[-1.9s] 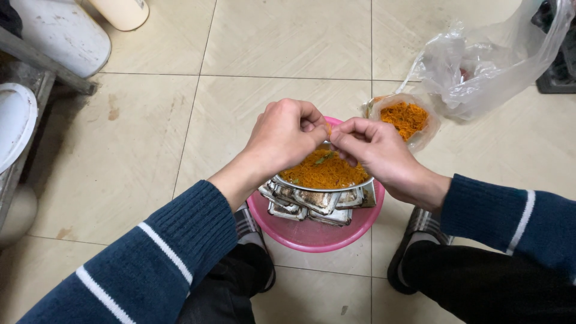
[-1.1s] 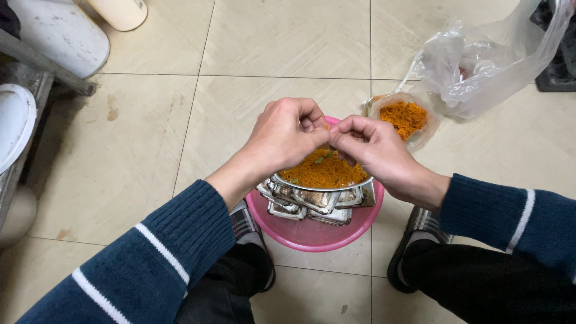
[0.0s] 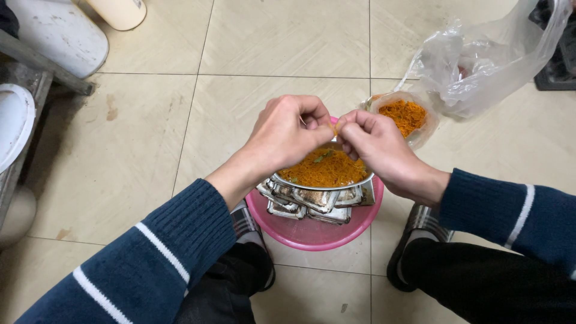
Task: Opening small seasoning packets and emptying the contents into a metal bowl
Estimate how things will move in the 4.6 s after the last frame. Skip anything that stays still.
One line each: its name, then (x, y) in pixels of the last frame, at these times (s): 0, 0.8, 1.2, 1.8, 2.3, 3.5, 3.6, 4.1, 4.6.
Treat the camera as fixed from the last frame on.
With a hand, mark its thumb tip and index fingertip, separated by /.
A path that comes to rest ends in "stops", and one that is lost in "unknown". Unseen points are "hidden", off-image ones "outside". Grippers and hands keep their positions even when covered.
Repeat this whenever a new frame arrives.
small clump of orange shreds: (336, 130) (332, 135) (341, 137) (347, 145) (335, 147) (326, 131) (327, 132) (327, 133) (324, 128)
left hand: (329, 134)/(327, 134) (320, 135)/(318, 140) (317, 134)/(318, 142) (326, 144)/(329, 142) (325, 151)/(323, 147) (317, 134)/(314, 141) (319, 137)/(315, 143) (318, 136)/(315, 143) (316, 128)/(312, 138)
right hand: (344, 133)/(333, 133) (344, 135)/(339, 136) (339, 141)/(337, 138) (353, 112)/(331, 129) (347, 126)/(329, 111) (339, 137)/(331, 134) (337, 132)/(328, 135) (334, 139)/(327, 142) (338, 143)/(332, 147)

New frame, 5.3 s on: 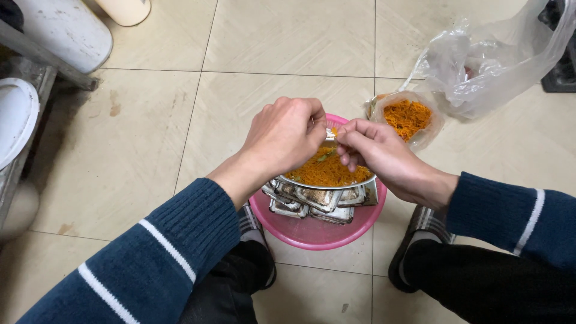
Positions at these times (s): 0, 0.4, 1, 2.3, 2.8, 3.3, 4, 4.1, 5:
left hand: (321, 125)/(317, 135) (326, 134)/(321, 143) (325, 133)/(324, 143) (317, 134)/(317, 138) (326, 146)/(327, 142) (321, 131)/(318, 139) (321, 137)/(321, 143) (323, 143)/(325, 140) (315, 127)/(313, 135)

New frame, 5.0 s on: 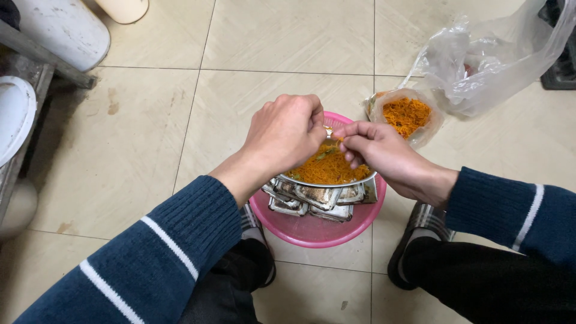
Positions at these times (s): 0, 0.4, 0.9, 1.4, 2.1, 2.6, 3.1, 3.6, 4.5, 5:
small clump of orange shreds: (328, 129) (329, 138) (332, 130) (329, 125) (328, 133) (331, 134) (336, 131) (341, 125) (347, 135) (337, 145)
left hand: (315, 124)/(312, 132) (319, 133)/(316, 140) (324, 133)/(322, 134) (324, 136)/(324, 135) (321, 137)/(319, 140) (327, 140)/(322, 143) (326, 138)/(325, 136) (318, 122)/(320, 130) (321, 131)/(323, 138) (325, 142)/(326, 144)
right hand: (349, 141)/(338, 138) (339, 135)/(333, 143) (341, 134)/(333, 137) (336, 136)/(329, 138) (335, 137)/(333, 136) (337, 142)/(333, 142) (346, 136)/(338, 140) (354, 125)/(343, 132) (353, 123)/(338, 130) (346, 132)/(333, 121)

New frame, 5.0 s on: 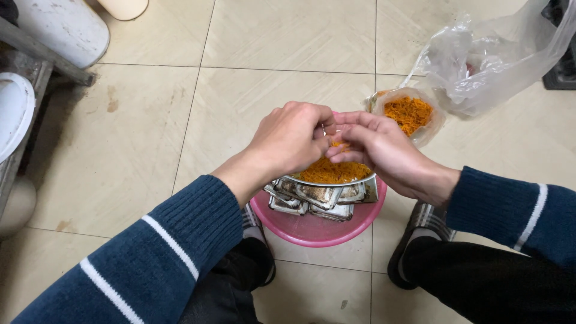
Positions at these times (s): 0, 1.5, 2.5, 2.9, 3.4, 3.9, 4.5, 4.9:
small clump of orange shreds: (337, 144) (332, 135) (337, 134) (339, 132) (341, 126) (338, 129) (336, 126) (342, 133)
left hand: (325, 141)/(325, 143) (319, 136)/(314, 146) (327, 140)/(321, 147) (330, 137)/(325, 143) (326, 134)/(324, 146) (333, 139)/(328, 140) (322, 134)/(320, 140) (320, 134)/(317, 141)
right hand: (346, 131)/(333, 119) (345, 135)/(340, 119) (341, 143)/(338, 117) (343, 141)/(346, 108) (343, 132)/(352, 102) (342, 137)/(348, 103) (345, 127)/(340, 123) (343, 127)/(335, 122)

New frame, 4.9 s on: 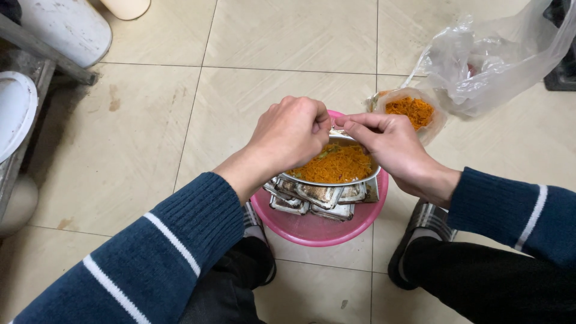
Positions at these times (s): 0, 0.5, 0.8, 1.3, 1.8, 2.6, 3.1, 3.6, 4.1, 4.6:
small clump of orange shreds: (344, 133) (351, 142) (346, 143) (340, 138) (333, 133) (339, 121) (336, 124) (340, 126) (344, 126) hidden
left hand: (322, 133)/(319, 141) (332, 148)/(331, 145) (333, 146)/(327, 148) (329, 141)/(321, 146) (320, 131)/(317, 136) (332, 128)/(330, 129) (332, 134)/(328, 138) (334, 139)/(329, 141) (327, 125)/(324, 134) (321, 131)/(318, 137)
right hand: (345, 126)/(337, 121) (371, 99)/(340, 105) (370, 102)/(339, 104) (348, 124)/(336, 134) (340, 140)/(337, 141) (340, 130)/(340, 128) (339, 134)/(338, 129) (344, 137)/(338, 132) (352, 122)/(343, 130) (344, 131)/(345, 131)

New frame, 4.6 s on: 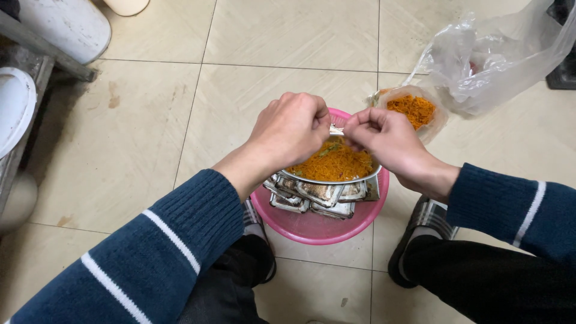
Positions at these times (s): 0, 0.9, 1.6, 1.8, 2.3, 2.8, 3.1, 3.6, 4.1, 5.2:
pink plastic basket: (320, 184) (320, 184) (320, 184) (320, 184) (320, 184) (321, 137) (320, 139) (316, 133) (308, 137) (319, 118)
oval metal bowl of orange shreds: (329, 159) (329, 159) (329, 159) (329, 159) (329, 159) (333, 122) (330, 123) (323, 117) (314, 122) (325, 106)
stack of stained metal trays: (320, 193) (320, 193) (320, 193) (320, 193) (320, 193) (322, 157) (319, 157) (315, 149) (308, 153) (320, 134)
small clear bag of orange shreds: (411, 112) (411, 112) (411, 112) (411, 112) (411, 112) (411, 112) (411, 112) (411, 112) (411, 112) (421, 64)
left hand: (322, 130)/(319, 136) (323, 131)/(317, 143) (321, 136)/(314, 143) (322, 137)/(315, 145) (321, 131)/(315, 138) (276, 150)/(250, 133) (278, 152)/(251, 134) (267, 137)/(241, 123) (260, 148)/(243, 128) (300, 104)/(296, 84)
right hand: (345, 130)/(346, 130) (355, 132)/(349, 103) (349, 115)/(352, 134) (353, 131)/(354, 137) (363, 134)/(360, 131) (384, 129)/(390, 146) (384, 127)/(387, 146) (385, 139)/(381, 143) (397, 131)/(398, 125) (431, 127)/(424, 123)

